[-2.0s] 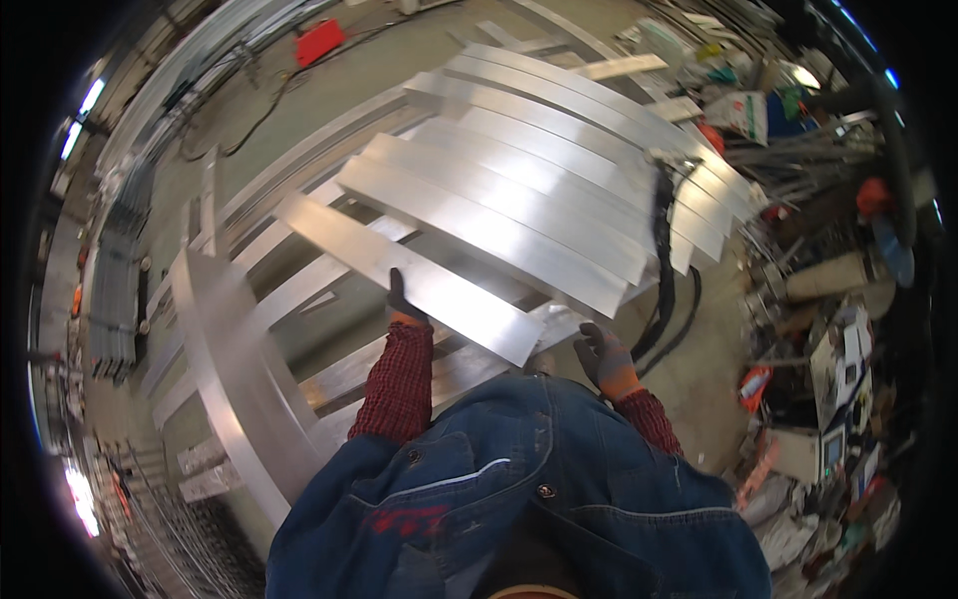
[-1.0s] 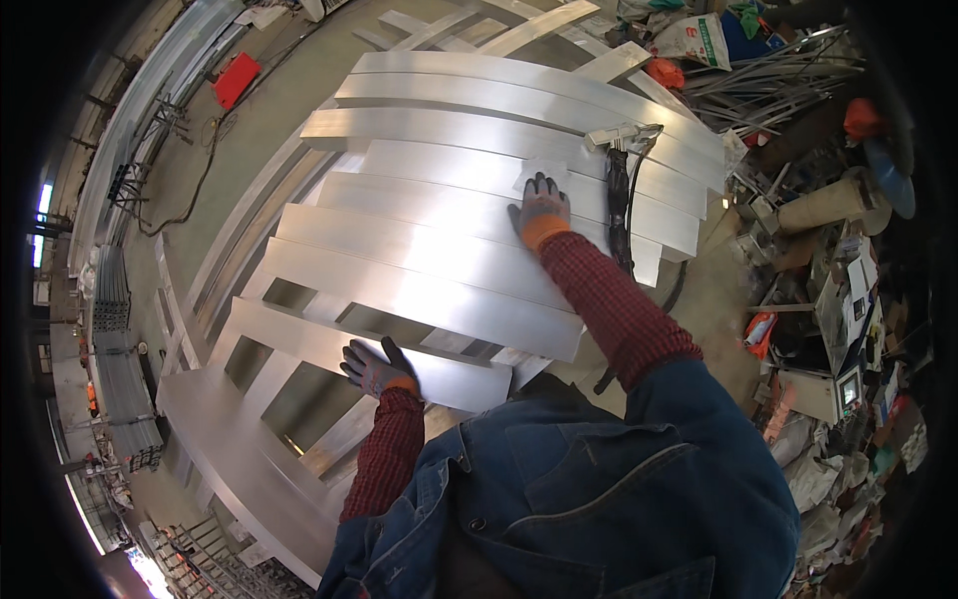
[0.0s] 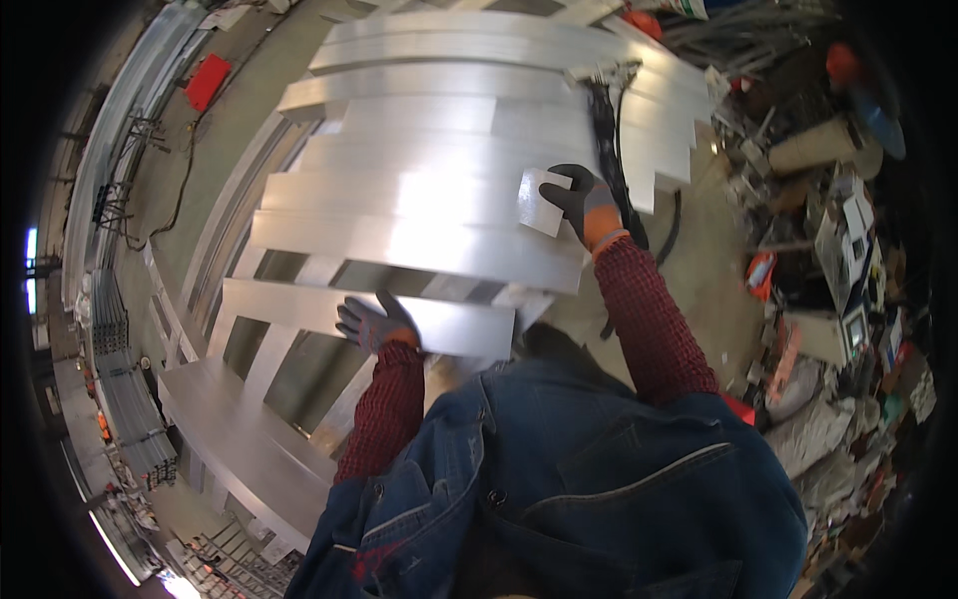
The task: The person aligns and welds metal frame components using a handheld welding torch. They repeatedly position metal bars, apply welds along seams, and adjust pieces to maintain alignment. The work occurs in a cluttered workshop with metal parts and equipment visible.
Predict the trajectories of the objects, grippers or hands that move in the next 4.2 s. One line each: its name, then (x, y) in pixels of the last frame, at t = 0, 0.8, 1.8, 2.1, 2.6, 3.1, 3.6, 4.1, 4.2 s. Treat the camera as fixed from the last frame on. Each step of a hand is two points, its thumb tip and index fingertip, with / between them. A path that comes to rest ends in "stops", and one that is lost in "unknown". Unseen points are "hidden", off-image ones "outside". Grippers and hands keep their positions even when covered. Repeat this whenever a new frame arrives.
small square aluminum plate: (542, 202) (511, 317) (503, 320) stops
left hand: (380, 291)/(345, 301) (502, 354)/(502, 283) (502, 357)/(501, 291) (502, 357)/(499, 291) (499, 352)/(498, 289) (500, 353)/(502, 289) (499, 348)/(502, 288) (492, 353)/(500, 282) (492, 352)/(500, 282)
right hand: (540, 193)/(549, 178) (515, 298)/(520, 297) (496, 340)/(515, 302) (498, 340)/(515, 305) (505, 336)/(510, 303) (511, 328)/(498, 315) (502, 325)/(497, 311) (491, 320)/(499, 296) (490, 319)/(497, 295)

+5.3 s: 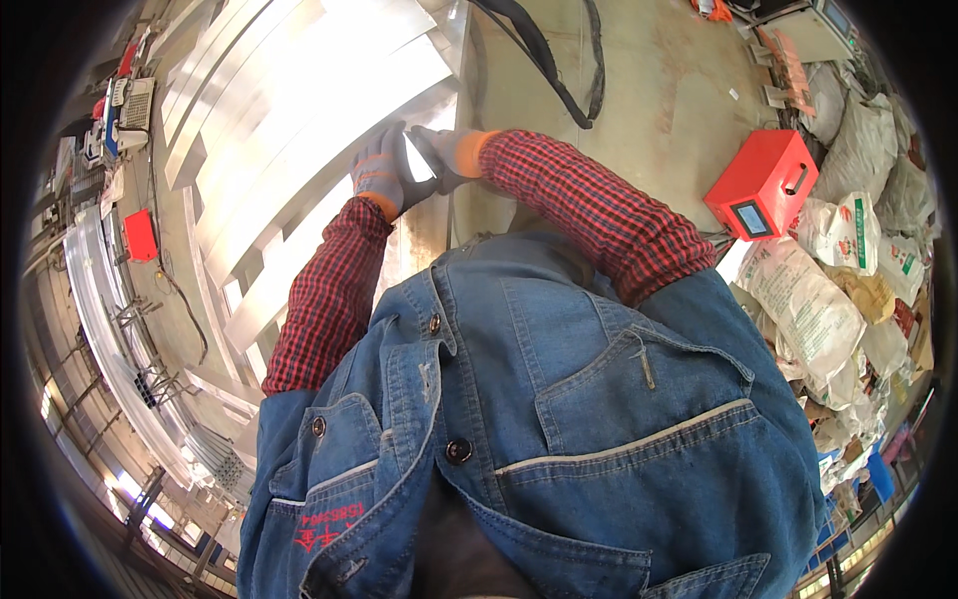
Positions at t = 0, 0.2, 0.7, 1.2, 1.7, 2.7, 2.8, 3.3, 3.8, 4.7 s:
small square aluminum plate: (424, 154) (429, 151) (461, 143) (455, 155) (460, 143) (448, 151) (448, 151) (469, 128) (469, 148) (464, 129)
left hand: (435, 180)/(396, 121) (433, 181)/(394, 119) (426, 187)/(395, 121) (424, 183)/(392, 119) (426, 183)/(395, 119) (438, 183)/(402, 121) (439, 184)/(401, 123) (419, 207)/(390, 153) (369, 235)/(334, 176) (370, 225)/(338, 172)
right hand: (441, 183)/(419, 140) (442, 174)/(433, 140) (461, 167)/(465, 154) (456, 180)/(463, 173) (457, 168)/(461, 155) (455, 175)/(452, 127) (456, 174)/(448, 126) (470, 147)/(476, 133) (468, 169)/(473, 154) (464, 169)/(467, 153)

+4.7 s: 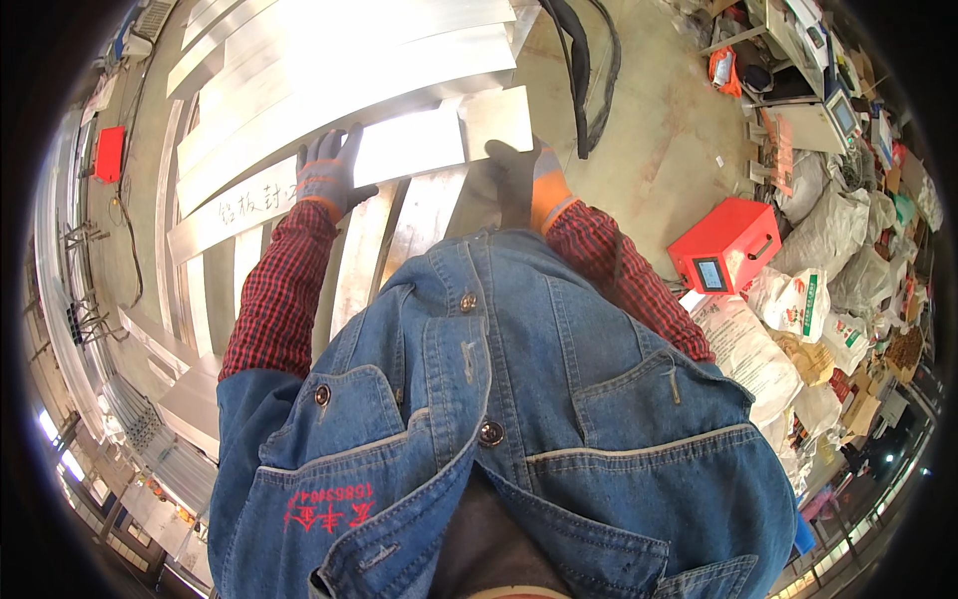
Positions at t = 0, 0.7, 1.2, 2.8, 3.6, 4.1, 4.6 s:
small square aluminum plate: (497, 123) (503, 123) (543, 121) (496, 98) (496, 173) (497, 133) (492, 117)
left hand: (369, 190)/(355, 127) (366, 188)/(360, 117) (372, 163)/(365, 122) (404, 178)/(384, 120) (402, 187)/(385, 126) (401, 185)/(381, 127) unknown
right hand: (486, 160)/(490, 146) (500, 142)/(496, 136) (535, 135)/(535, 132) (494, 122)/(492, 115) (497, 198)/(496, 177) (496, 145)/(491, 141) (496, 132)/(489, 133)

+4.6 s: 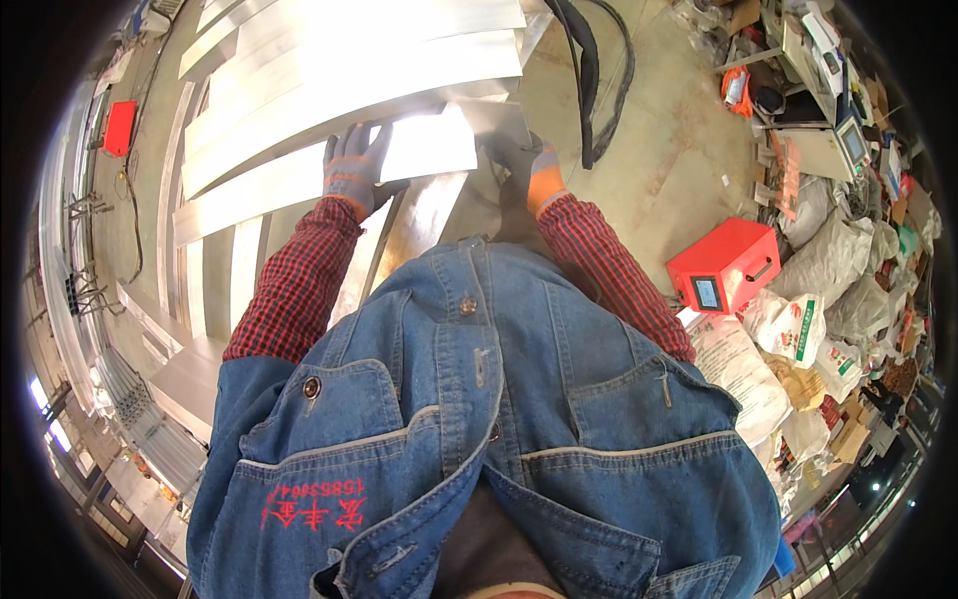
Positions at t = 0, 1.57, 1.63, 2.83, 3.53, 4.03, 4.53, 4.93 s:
small square aluminum plate: (495, 123) (495, 100) (498, 101) (491, 201) (492, 204) (486, 200) (499, 117) (542, 107)
right hand: (497, 138)/(491, 138) (495, 123)/(490, 110) (495, 124)/(490, 111) (487, 192)/(484, 184) (516, 195)/(500, 180) (500, 197)/(486, 183) (504, 138)/(510, 127) (522, 129)/(520, 121)

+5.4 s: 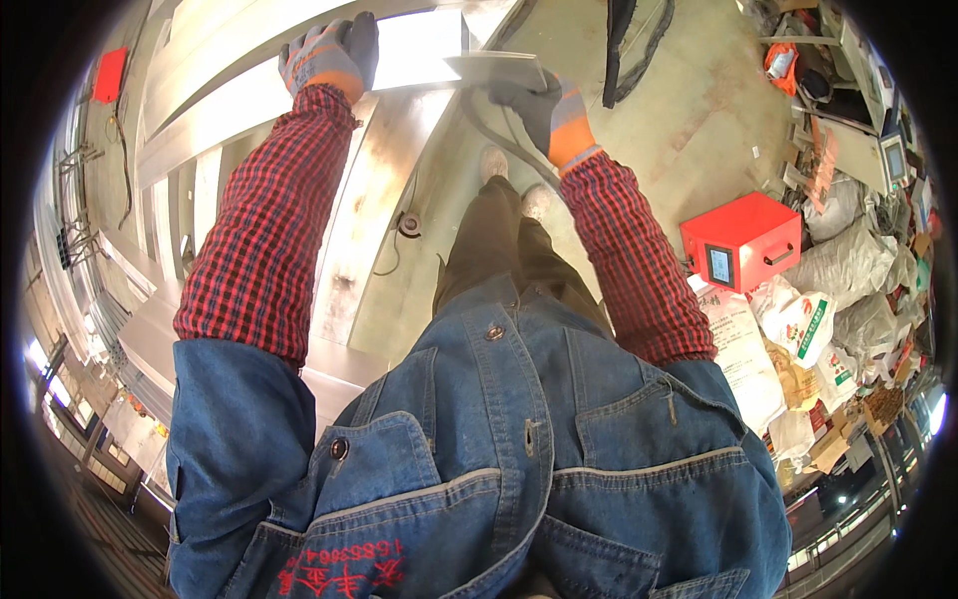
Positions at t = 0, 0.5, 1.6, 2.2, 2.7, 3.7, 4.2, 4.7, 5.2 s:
small square aluminum plate: (495, 70) (499, 68) (510, 21) (496, 41) (461, 18) (498, 59) (477, 56) (478, 54) (464, 51)
left hand: (368, 22)/(341, 22) (368, 23)/(341, 24) (364, 26)/(338, 24) (365, 27)/(341, 25) (368, 23)/(346, 25) (396, 48)/(361, 14) (405, 89)/(392, 14) (417, 98)/(401, 20) (444, 83)/(423, 8)
right hand: (493, 91)/(492, 76) (485, 100)/(484, 90) (498, 32)/(517, 25) (484, 63)/(486, 51) (500, 36)/(498, 28) (490, 75)/(502, 63) (471, 94)/(480, 51) (469, 91)/(475, 28) (461, 91)/(472, 36)

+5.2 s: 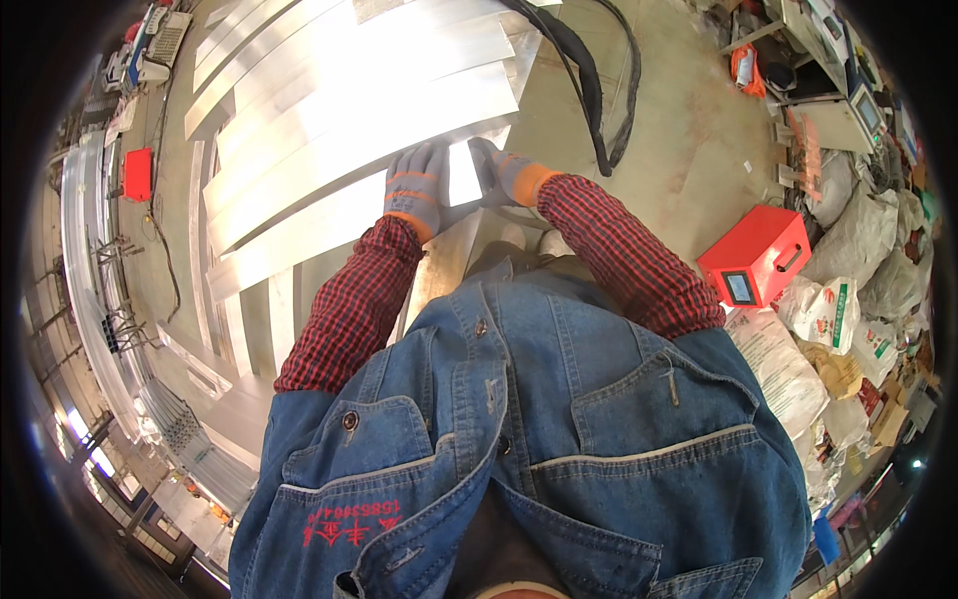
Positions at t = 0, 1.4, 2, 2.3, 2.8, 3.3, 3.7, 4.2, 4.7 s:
handheld welding torch with black hose: hidden hidden hidden hidden outside outside outside outside (608, 226)
left hand: (469, 204)/(438, 144) (463, 204)/(462, 176) (475, 198)/(490, 185) (485, 201)/(493, 188) (514, 194)/(516, 190) (547, 180)/(543, 173) (544, 183)/(540, 178) (512, 193)/(515, 185) (484, 192)/(490, 180)
right hand: (483, 206)/(480, 153) (484, 203)/(479, 158) (485, 198)/(482, 148) (501, 198)/(494, 151) outside outside outside outside (612, 258)/(605, 238)

